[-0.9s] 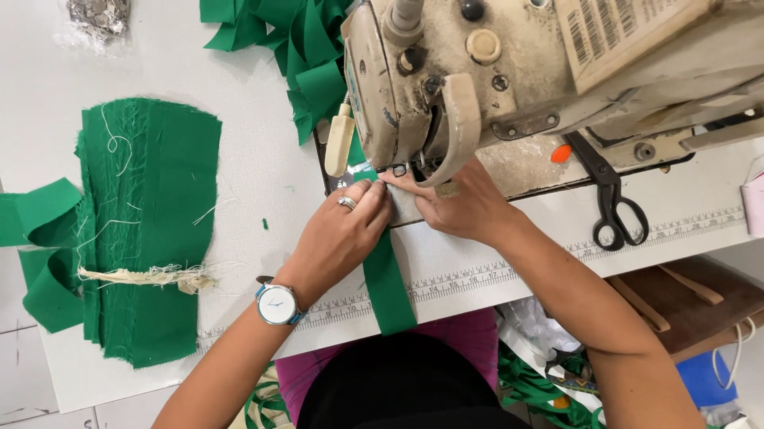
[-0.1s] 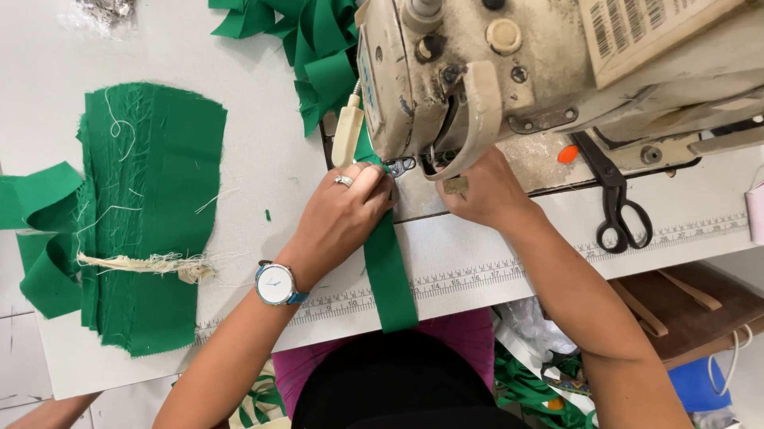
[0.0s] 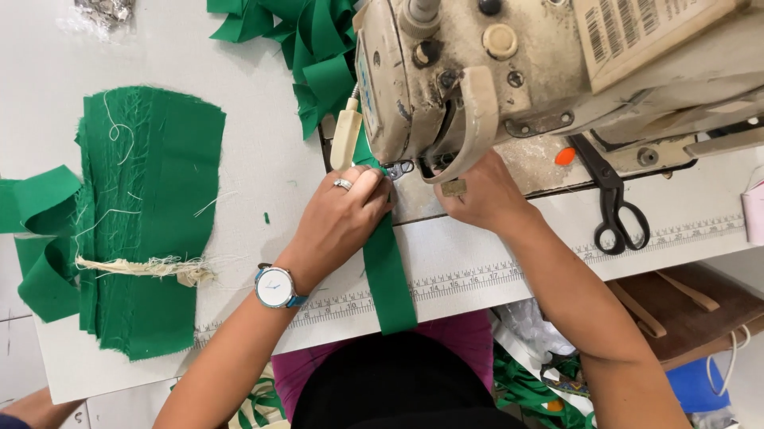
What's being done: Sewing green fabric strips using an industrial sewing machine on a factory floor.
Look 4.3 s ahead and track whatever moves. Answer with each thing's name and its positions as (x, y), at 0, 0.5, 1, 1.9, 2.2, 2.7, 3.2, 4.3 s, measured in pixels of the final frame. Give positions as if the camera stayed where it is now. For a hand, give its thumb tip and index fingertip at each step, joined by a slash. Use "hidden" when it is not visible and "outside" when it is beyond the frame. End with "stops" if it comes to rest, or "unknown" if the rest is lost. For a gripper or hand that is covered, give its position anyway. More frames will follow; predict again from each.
green fabric strip: (380, 238) (389, 240) (385, 246) (394, 245) (395, 246) (392, 241) stops
left hand: (390, 197)/(388, 181) (395, 189)/(396, 181) (396, 210)/(405, 209) (399, 225)/(403, 218) (394, 213)/(394, 208) (392, 197)/(399, 195) (394, 199)/(397, 192) (397, 201)/(400, 192)
right hand: (441, 172)/(455, 190) (439, 170)/(448, 184) (440, 173)/(448, 189) (423, 194)/(386, 191) (423, 193)/(386, 186) (435, 177)/(406, 165) (433, 163)/(451, 185) (440, 167)/(447, 172)

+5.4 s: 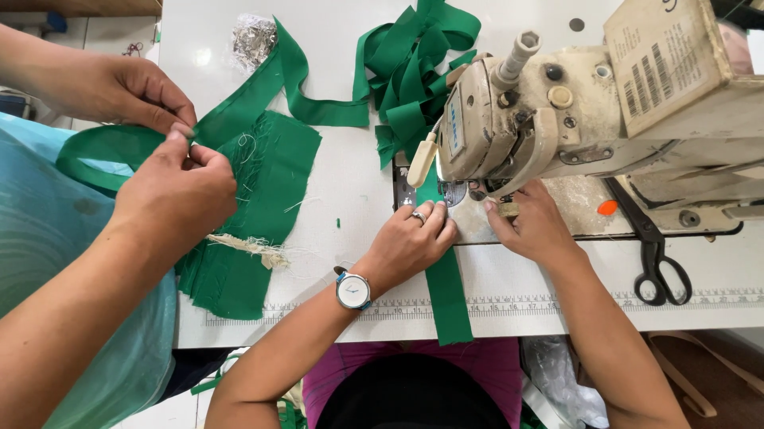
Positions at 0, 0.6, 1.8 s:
right hand: (487, 200)/(489, 203) (487, 201)/(493, 206) (481, 203)/(496, 220)

